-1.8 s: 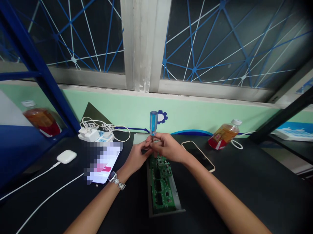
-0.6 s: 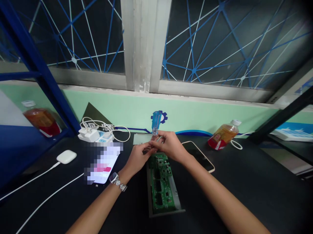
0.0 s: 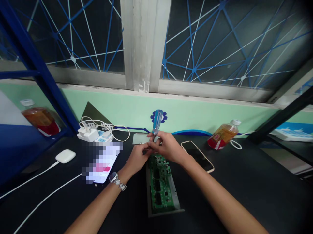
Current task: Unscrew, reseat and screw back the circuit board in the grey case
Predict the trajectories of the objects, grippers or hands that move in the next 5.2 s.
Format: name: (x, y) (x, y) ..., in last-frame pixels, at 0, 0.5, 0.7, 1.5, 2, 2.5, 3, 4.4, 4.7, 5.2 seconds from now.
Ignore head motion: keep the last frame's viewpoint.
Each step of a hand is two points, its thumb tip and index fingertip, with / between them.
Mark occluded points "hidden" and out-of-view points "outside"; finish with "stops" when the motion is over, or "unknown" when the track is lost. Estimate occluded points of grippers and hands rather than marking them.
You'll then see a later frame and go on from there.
blue-handled screwdriver: (156, 131) (153, 130) (155, 130) (185, 148) (184, 148) (182, 150) (189, 149) (203, 140) (205, 139) (181, 131)
grey case with green circuit board: (162, 185) (162, 185) (163, 185) (163, 185) (163, 185) (163, 185) (163, 185) (165, 185) (158, 183) (155, 185)
small silver screw: hidden hidden hidden (156, 157) (156, 157) (157, 157) (141, 153) (132, 162) (132, 162) hidden
left hand: (154, 149)/(157, 150) (153, 149)/(154, 149) (152, 150)/(153, 147) (151, 161)/(153, 161) (151, 160)/(153, 161) (150, 160)/(152, 161) (139, 155)/(141, 157) (178, 194)/(179, 178) (169, 160)/(170, 158) (152, 152)/(154, 155)
right hand: (150, 144)/(148, 139) (150, 144)/(150, 143) (152, 142)/(151, 145) (173, 151)/(178, 150) (172, 152)/(177, 151) (172, 152)/(176, 151) (178, 148)/(181, 149) (188, 142)/(193, 142) (188, 141)/(191, 141) (168, 141)/(168, 141)

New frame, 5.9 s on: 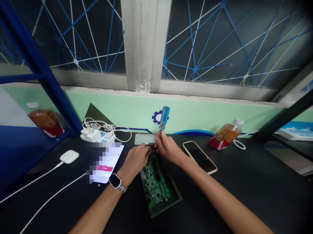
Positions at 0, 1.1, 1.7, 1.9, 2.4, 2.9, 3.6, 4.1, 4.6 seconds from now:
left hand: (149, 152)/(151, 154) (158, 149)/(163, 147) (158, 148)/(162, 143) (158, 147)/(162, 145) (159, 147)/(158, 147) (160, 149)/(161, 147) stops
right hand: (157, 139)/(155, 140) (156, 131)/(167, 137) (157, 131)/(159, 136) (155, 137)/(157, 135) (157, 138)/(155, 140) (156, 139)/(157, 140) (154, 140)/(155, 139) (156, 140)/(153, 140) (157, 140)/(157, 140)

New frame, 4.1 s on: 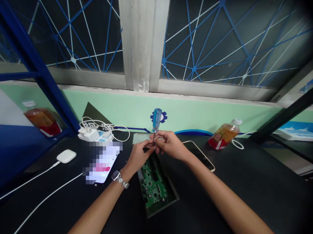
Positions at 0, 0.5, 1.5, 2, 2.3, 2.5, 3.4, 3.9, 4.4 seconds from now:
blue-handled screwdriver: (156, 130) (158, 129) (158, 129) (157, 127) (184, 131) (188, 147) (183, 152) (192, 149) (191, 149)
small silver screw: hidden hidden hidden hidden hidden (159, 157) (156, 157) (136, 152) (129, 163)
left hand: (156, 148)/(158, 148) (156, 148)/(159, 146) (155, 148)/(158, 149) (152, 147)/(155, 144) (151, 156)/(153, 152) (152, 163)/(154, 160) (150, 159)/(151, 161) (135, 155)/(137, 156) (126, 162)/(129, 161)
right hand: (153, 140)/(150, 139) (154, 139)/(154, 140) (153, 140)/(151, 137) (156, 139)/(156, 139) (173, 138)/(176, 138) (175, 149)/(182, 148) (175, 152)/(180, 153) (180, 149)/(185, 148) (178, 151)/(184, 151)

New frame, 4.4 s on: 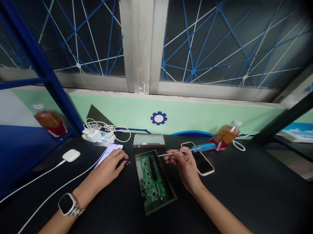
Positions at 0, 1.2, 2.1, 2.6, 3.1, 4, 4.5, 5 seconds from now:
blue-handled screwdriver: (188, 150) (188, 146) (154, 129) stops
grey case with green circuit board: (153, 181) (160, 180) stops
left hand: (126, 162)/(129, 161) (145, 151)/(146, 155) (151, 150)/(155, 147) (152, 150)/(156, 148) (151, 150)/(155, 148) (152, 151)/(154, 150) (152, 149)/(158, 147) (152, 148)/(156, 145)
right hand: (175, 151)/(182, 151) (176, 150)/(179, 149) (149, 139)/(151, 143) (149, 138)/(151, 143) (149, 140)/(150, 143) (149, 131)/(158, 136) (149, 132)/(156, 136) (149, 135)/(150, 134)

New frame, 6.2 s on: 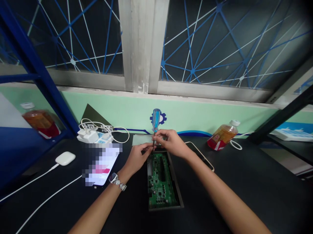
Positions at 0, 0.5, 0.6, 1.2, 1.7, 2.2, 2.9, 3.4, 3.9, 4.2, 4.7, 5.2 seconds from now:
blue-handled screwdriver: (156, 130) (158, 130) (160, 129) (154, 130) (152, 131) (156, 130) (154, 131) (156, 131) (179, 146) (180, 150) stops
left hand: (154, 148)/(158, 145) (156, 149)/(158, 149) (156, 149)/(157, 149) (154, 150)/(157, 153) (154, 149)/(155, 147) (155, 150)/(157, 147) (155, 150)/(157, 147) (147, 149)/(150, 147) (143, 164)/(145, 160) (147, 165)/(148, 163) stops
right hand: (154, 138)/(153, 140) (151, 139)/(152, 139) (151, 139)/(153, 139) (151, 138)/(146, 139) (150, 144)/(149, 144) (152, 141)/(154, 142) (152, 142)/(151, 143) (151, 143)/(151, 143) (167, 151)/(173, 148) (170, 153)/(176, 152) stops

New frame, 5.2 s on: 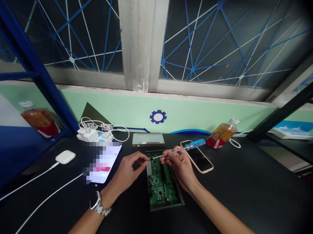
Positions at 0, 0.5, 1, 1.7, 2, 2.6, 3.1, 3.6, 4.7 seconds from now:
blue-handled screwdriver: (181, 150) (182, 151) (186, 149) (185, 149) (186, 149) (188, 146) (186, 146) (177, 161) (172, 155)
left hand: (147, 162)/(148, 162) (148, 164)/(151, 165) (131, 159)/(132, 161) (135, 162)/(133, 160) (131, 160)/(133, 163) (129, 163)/(133, 165) (146, 156)/(149, 151) (153, 151)/(156, 152) (150, 146)/(153, 150)
right hand: (171, 152)/(177, 151) (171, 152)/(175, 154) (175, 149)/(179, 152) (174, 151)/(178, 152) (174, 150)/(178, 151) (177, 148)/(179, 150) (179, 149)/(182, 152) (176, 162)/(180, 167) (159, 170)/(161, 175)

